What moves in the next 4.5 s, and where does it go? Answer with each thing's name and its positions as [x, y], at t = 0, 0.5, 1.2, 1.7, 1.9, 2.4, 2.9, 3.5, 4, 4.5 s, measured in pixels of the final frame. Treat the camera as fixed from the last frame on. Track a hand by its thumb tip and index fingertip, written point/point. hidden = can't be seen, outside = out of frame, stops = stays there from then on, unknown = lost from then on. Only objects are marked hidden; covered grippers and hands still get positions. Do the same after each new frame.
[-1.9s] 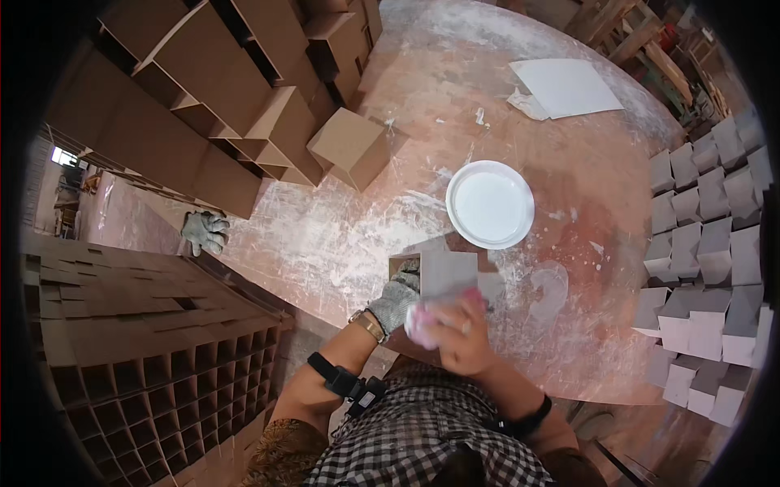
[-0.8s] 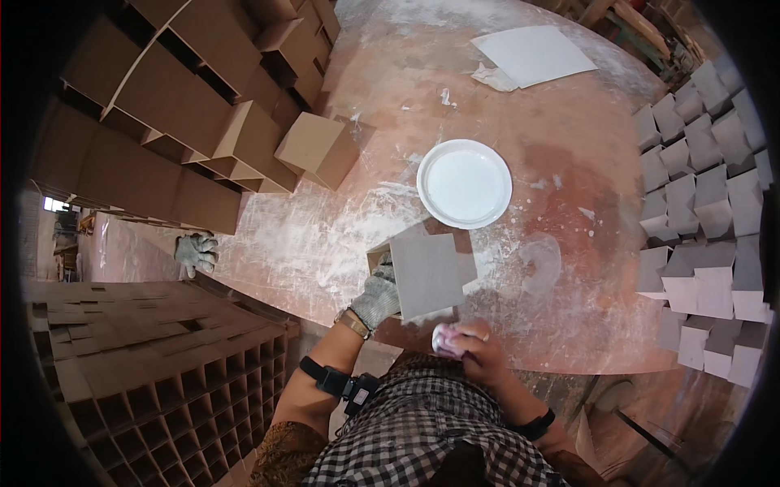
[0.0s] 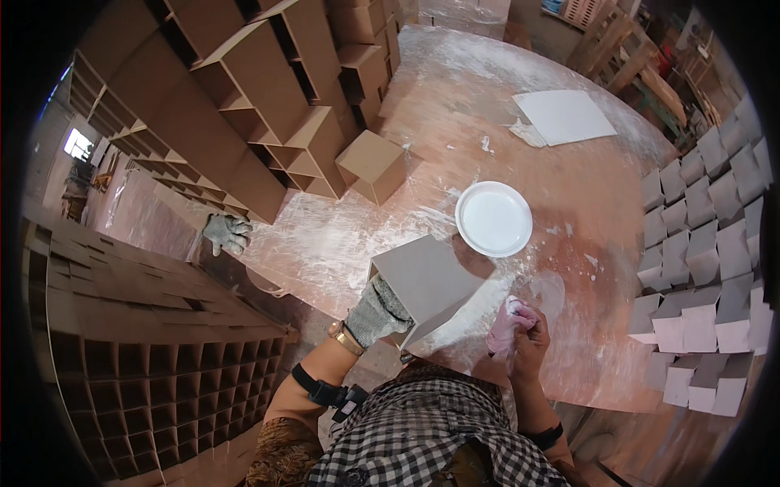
open wooden box, whitewashed: [425, 286] [401, 295] [417, 301] [427, 296] [418, 294] [421, 286] [431, 289] [437, 288] [435, 287] [443, 285]
pink cloth pad: [507, 325] [486, 321] [489, 322] [503, 333] [491, 325] [489, 322] [463, 299] [479, 259] [452, 315] [457, 252]
left hand: [413, 308]/[423, 280] [399, 318]/[402, 288] [414, 344]/[416, 304] [423, 295]/[416, 288] [415, 297]/[417, 288] [425, 292]/[426, 283] [435, 293]/[431, 286] [443, 286]/[440, 277] [441, 287]/[440, 274] [447, 282]/[442, 272]
right hand: [516, 323]/[520, 308] [493, 321]/[496, 301] [498, 318]/[502, 302] [513, 327]/[518, 312] [497, 321]/[500, 305] [505, 305]/[492, 291] [472, 300]/[468, 284] [483, 262]/[480, 251] [458, 318]/[455, 299] [462, 257]/[459, 246]

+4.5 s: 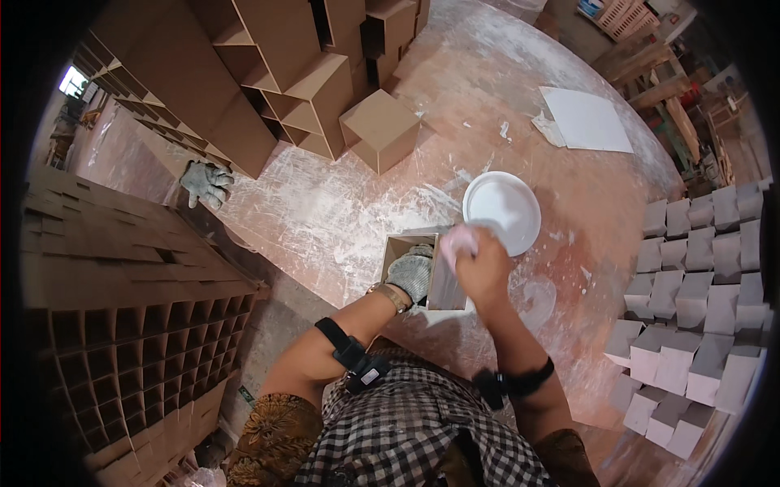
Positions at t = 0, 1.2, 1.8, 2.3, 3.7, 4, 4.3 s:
open wooden box, whitewashed: [430, 270] [422, 270] stops
pink cloth pad: [457, 245] [459, 240] [453, 307] [449, 315] [445, 340] [461, 245] [453, 336]
left hand: [436, 269]/[431, 256] [433, 271]/[429, 259] [422, 281]/[422, 260] [419, 280]/[420, 261] [424, 274]/[423, 255] [416, 281]/[414, 261] [425, 275]/[423, 255]
right hand: [462, 252]/[460, 238] [465, 244]/[465, 222] [459, 314]/[451, 305] [456, 314]/[447, 307] [453, 336]/[447, 334] [468, 256]/[466, 239] [462, 340]/[458, 332]

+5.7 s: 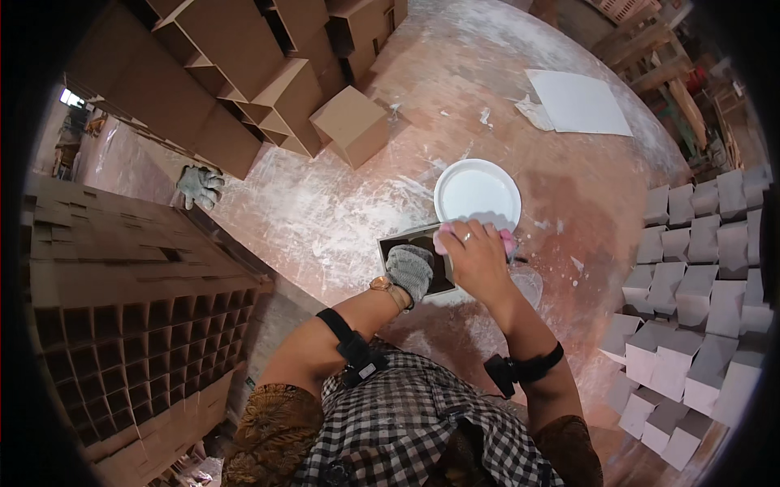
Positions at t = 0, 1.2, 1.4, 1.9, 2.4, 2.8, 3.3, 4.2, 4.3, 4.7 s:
open wooden box, whitewashed: [420, 261] [424, 259] [422, 264] [421, 258] [444, 243] [500, 266] [620, 270] hidden hidden [703, 446]
pink cloth pad: [451, 239] [500, 335] [513, 348] [505, 358] [510, 356] [551, 324] [552, 408] [527, 449] [526, 450] [522, 445]
left hand: [426, 268]/[423, 267] [445, 272]/[440, 260] [404, 275]/[414, 265] [402, 283]/[412, 273] [409, 290]/[425, 283] [456, 313]/[472, 305] [559, 349]/[566, 340] unknown
right hand: [456, 251]/[444, 236] [499, 342]/[500, 327] [513, 345]/[516, 329] [514, 346]/[517, 333] [519, 352]/[530, 339] [546, 337]/[566, 323] [573, 411]/[578, 398] [535, 451]/[542, 448] [533, 453]/[540, 449] [530, 447]/[536, 445]

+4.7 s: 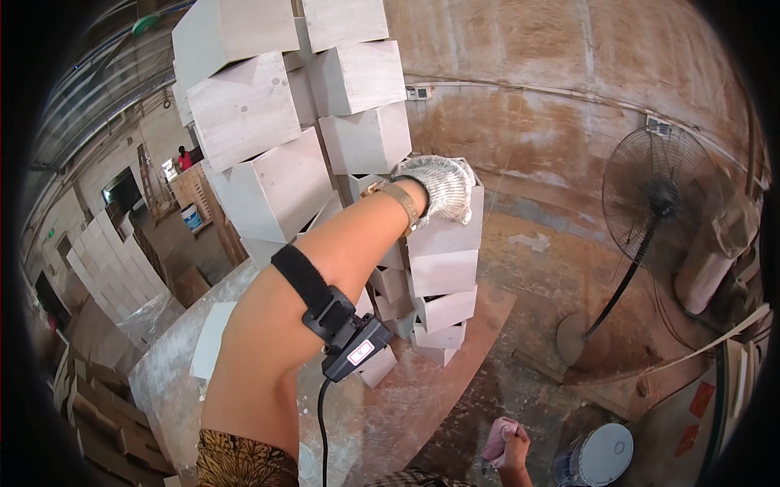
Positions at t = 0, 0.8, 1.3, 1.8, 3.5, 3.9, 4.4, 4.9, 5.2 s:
open wooden box, whitewashed: [446, 217] [420, 225] hidden hidden hidden hidden hidden hidden hidden
pink cloth pad: [498, 441] [484, 417] [424, 430] [369, 469] [252, 453] [260, 461] outside outside outside
left hand: [455, 212]/[453, 187] [455, 215]/[450, 197] outside/[309, 475] outside outside outside stops
right hand: [505, 430]/[505, 423] [493, 407]/[489, 403] [419, 410]/[402, 415] [357, 452]/[357, 457] [249, 454]/[250, 449] [262, 464]/[258, 456] outside outside outside

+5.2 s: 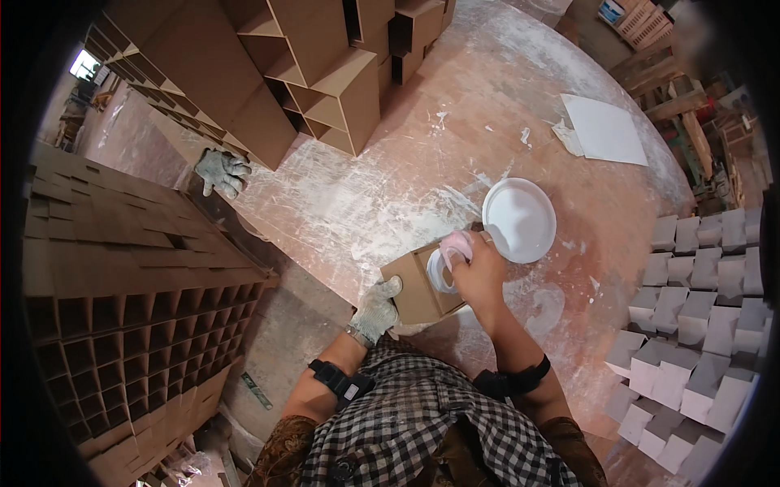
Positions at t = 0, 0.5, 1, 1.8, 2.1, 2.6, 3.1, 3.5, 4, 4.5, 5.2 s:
pink cloth pad: [456, 248] [461, 265] [431, 268] [466, 260] [448, 308] [444, 280] [470, 297] [458, 295] [445, 269] [468, 298] [466, 301]
left hand: [401, 279]/[411, 267] [401, 281]/[411, 270] [398, 278]/[411, 267] [405, 266]/[415, 255] [404, 265]/[414, 256] [404, 259]/[416, 253] [399, 263]/[414, 251] [391, 288]/[395, 276] [398, 260]/[407, 251] [403, 242]/[416, 242] [402, 240]/[417, 240]
right hand: [460, 255]/[461, 236] [461, 272]/[463, 251] [443, 289]/[429, 265] [472, 278]/[466, 251] [468, 313]/[454, 294] [456, 300]/[445, 278] [476, 315]/[462, 302] [467, 304]/[461, 285] [453, 285]/[445, 260] [475, 311]/[459, 300] [476, 319]/[458, 304]

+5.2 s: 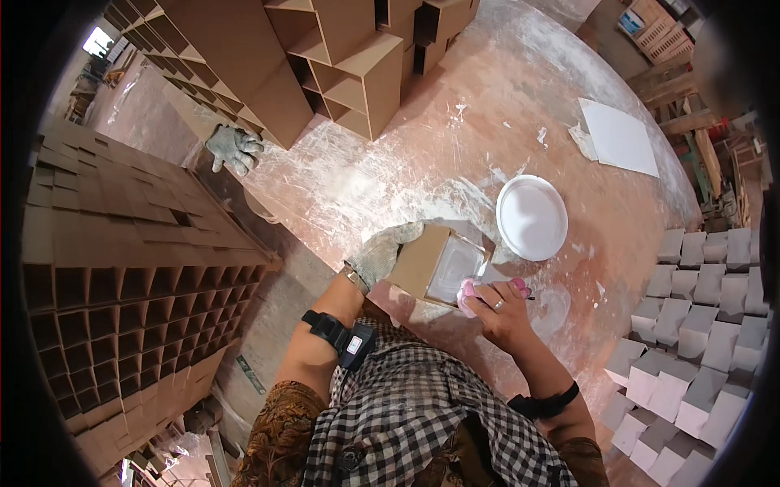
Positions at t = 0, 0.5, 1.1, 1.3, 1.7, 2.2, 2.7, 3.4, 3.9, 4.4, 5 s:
pink cloth pad: [475, 295] [477, 287] [443, 308] [461, 302] [444, 285] [446, 305] [442, 296] [453, 265] [474, 272] [497, 269] [511, 275]
open wooden box, brown: [439, 265] [433, 255] [430, 280] [432, 280] [429, 280] [430, 282] [429, 274] [432, 282] [441, 282] stops
left hand: [416, 228]/[430, 229] [412, 270]/[419, 270] [406, 253]/[418, 248] [408, 254]/[418, 246] [404, 253]/[415, 245] [402, 251]/[411, 247] [402, 248]/[413, 243] [411, 257]/[423, 251] [420, 261]/[432, 253] [431, 265]/[437, 257] [413, 261]/[423, 254]
right hand: [484, 313]/[468, 297] [480, 287]/[477, 264] [460, 323]/[439, 313] [475, 317]/[457, 301] [460, 300]/[451, 275] [458, 327]/[441, 314] [445, 318]/[437, 304] [457, 274]/[463, 253] [477, 257]/[481, 246] [498, 253]/[505, 255] [513, 276]/[509, 262]

